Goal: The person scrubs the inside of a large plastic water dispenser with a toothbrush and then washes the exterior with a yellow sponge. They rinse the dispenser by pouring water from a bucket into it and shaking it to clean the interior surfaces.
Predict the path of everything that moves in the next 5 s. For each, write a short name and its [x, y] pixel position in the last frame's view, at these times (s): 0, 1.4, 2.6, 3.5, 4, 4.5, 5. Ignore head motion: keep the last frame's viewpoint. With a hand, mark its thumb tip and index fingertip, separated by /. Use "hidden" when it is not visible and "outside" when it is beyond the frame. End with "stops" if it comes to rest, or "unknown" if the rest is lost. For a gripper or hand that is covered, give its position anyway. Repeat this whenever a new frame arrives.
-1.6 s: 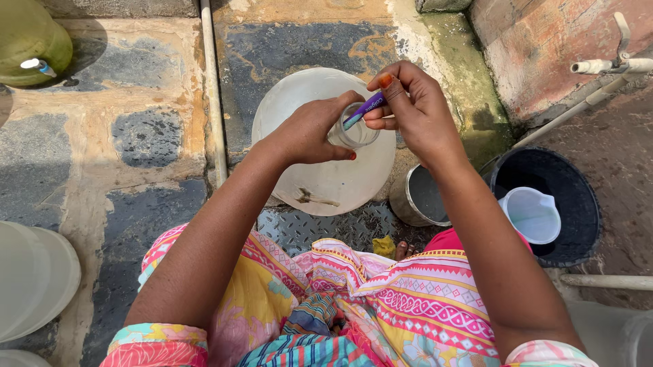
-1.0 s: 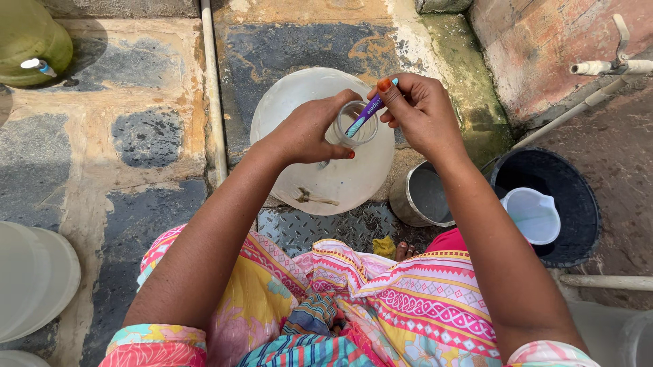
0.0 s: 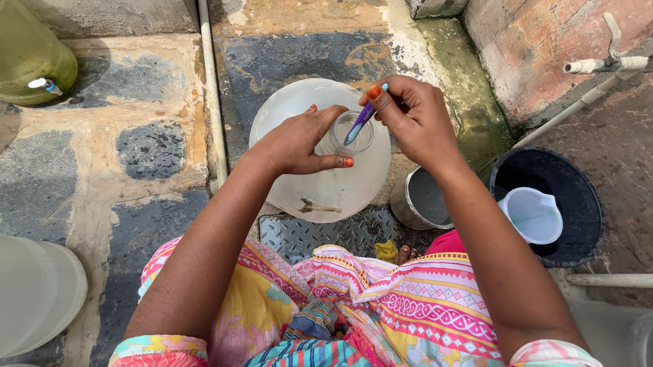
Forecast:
purple and teal toothbrush: [363, 117] [361, 132] [409, 137] [382, 138] [390, 130] [389, 126] [388, 131]
left hand: [353, 167]/[346, 110] [355, 168]/[347, 122] [349, 183]/[355, 124] [354, 185]/[363, 131] [352, 185]/[362, 133] [352, 170]/[354, 120] [341, 176]/[363, 127]
right hand: [371, 90]/[369, 99] [356, 93]/[362, 112] [437, 108]/[431, 129] [380, 105]/[390, 122] [402, 98]/[401, 120] [408, 94]/[405, 114] [398, 100]/[401, 117]

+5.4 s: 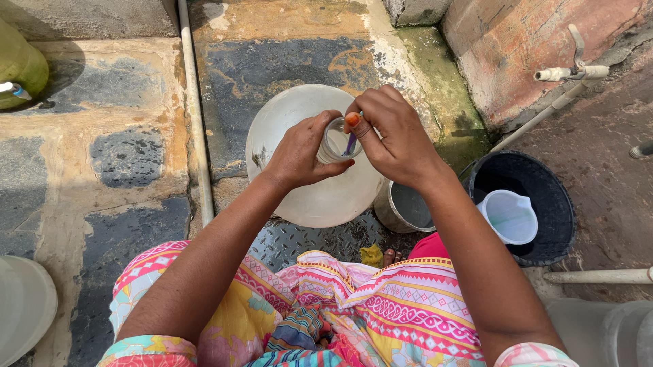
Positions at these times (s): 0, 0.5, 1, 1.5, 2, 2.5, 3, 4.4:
purple and teal toothbrush: [352, 141] [357, 140] [377, 139] [400, 141] [382, 146] [389, 152] [406, 143] [403, 186]
left hand: [351, 164]/[341, 115] [334, 179]/[348, 127] [328, 178]/[349, 136] [330, 183]/[355, 140] [333, 185]/[360, 142] stops
right hand: [348, 118]/[354, 120] [359, 107]/[364, 124] [403, 117]/[400, 129] [416, 131]/[420, 141] [400, 141]/[411, 146] [401, 153]/[418, 155] [430, 132]/[425, 143] [378, 247]/[372, 241]

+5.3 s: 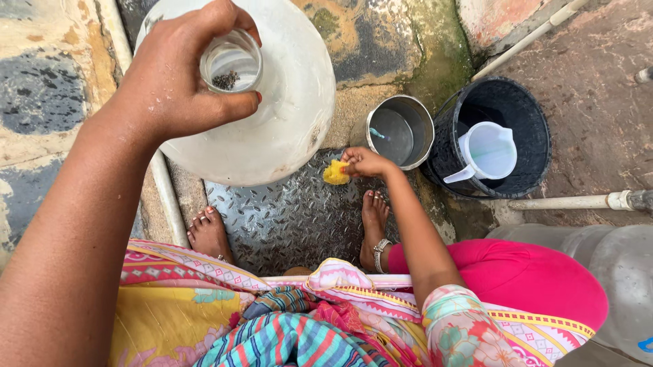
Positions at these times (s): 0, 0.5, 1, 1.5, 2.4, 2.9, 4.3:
large clear plastic water jug: [240, 87] [220, 96] [211, 103] [165, 84] [188, 99] [189, 102] [203, 98]
yellow sponge: [336, 172] [382, 137] [408, 78] [148, 162] outside [249, 35] [278, 79]
left hand: [250, 101]/[248, 44] [245, 106]/[243, 42] [233, 108]/[231, 49] [129, 44]/[118, 18] [111, 39]/[95, 31] [116, 46]/[106, 35] [96, 60]/[70, 48]
right hand: [342, 171]/[341, 166] [402, 125]/[407, 122] [442, 70]/[426, 59] [179, 198]/[163, 148] [233, 94]/[224, 16] [277, 92]/[276, 36] [305, 124]/[286, 86]

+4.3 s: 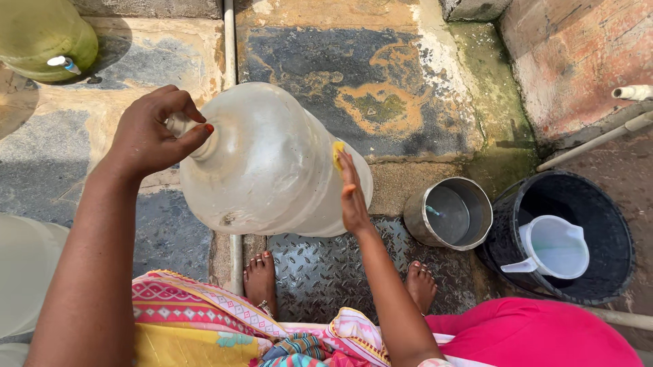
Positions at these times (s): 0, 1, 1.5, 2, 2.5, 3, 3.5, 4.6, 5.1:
large clear plastic water jug: [276, 163] [258, 153] [264, 158] [262, 152] [259, 151] [275, 160] [274, 159] [251, 170] [268, 166]
yellow sponge: [338, 155] [352, 166] [370, 179] [353, 163] [357, 157] [361, 149] [374, 159] [263, 106] [250, 163]
left hand: [208, 133]/[194, 123] [175, 123]/[161, 122] [177, 126]/[165, 125] [175, 119]/[161, 119] [174, 113]/[160, 108] [182, 118]/[169, 117] [198, 131]/[171, 115] [207, 135]/[186, 121] [196, 136]/[174, 125]
right hand: [355, 191]/[344, 156] [342, 184]/[353, 160] [387, 177]/[368, 175] [338, 186]/[353, 161] [386, 195]/[345, 192] [357, 172]/[358, 145] [367, 170]/[370, 151] [259, 136]/[263, 98] [224, 225]/[237, 158]

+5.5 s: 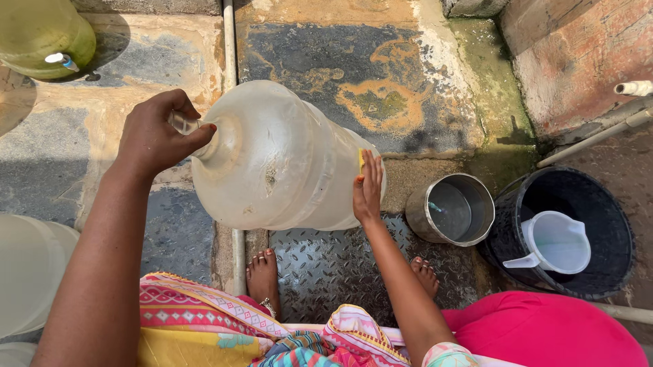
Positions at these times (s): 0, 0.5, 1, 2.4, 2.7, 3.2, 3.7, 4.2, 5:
large clear plastic water jug: [283, 161] [277, 150] [278, 149] [280, 150] [284, 152] [286, 148] [288, 148] [294, 144] [296, 141]
yellow sponge: [362, 160] [378, 164] [343, 153] [379, 160] [303, 176] [299, 131] [291, 77] [285, 170] [340, 151]
left hand: [212, 131]/[190, 121] [201, 126]/[176, 118] [192, 125]/[171, 115] [191, 113]/[169, 111] [197, 117]/[174, 112] [225, 114]/[197, 104] [237, 115]/[214, 105] [232, 112]/[209, 104] [210, 112]/[188, 107]
right hand: [353, 178]/[360, 147] [376, 167]/[377, 148] [345, 184]/[349, 147] [361, 170]/[373, 146] [294, 233]/[306, 166] [302, 169]/[299, 119] [268, 111]/[277, 76] [256, 232]/[260, 184] [332, 194]/[345, 146]

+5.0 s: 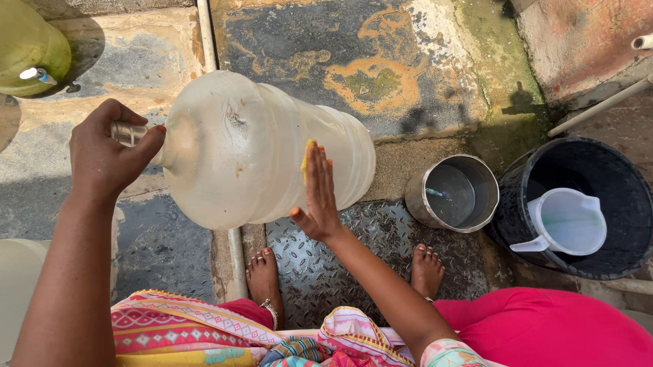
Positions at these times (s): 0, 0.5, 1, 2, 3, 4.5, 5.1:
large clear plastic water jug: [263, 151] [261, 154] [260, 156] [258, 151] [259, 153] [246, 155] [253, 151]
yellow sponge: [307, 159] [364, 148] [356, 168] [316, 134] [369, 159] [363, 175] [323, 166]
left hand: [160, 133]/[138, 131] [157, 135]/[136, 134] [155, 135]/[133, 133] [150, 125]/[127, 124] [150, 124]/[128, 126] [132, 120]/[116, 128] [130, 118]/[114, 123]
right hand: [300, 208]/[315, 152] [354, 159]/[365, 135] [336, 190]/[358, 157] [317, 174]/[321, 133] [367, 166]/[371, 155] [350, 190]/[367, 170] [311, 199]/[329, 162]

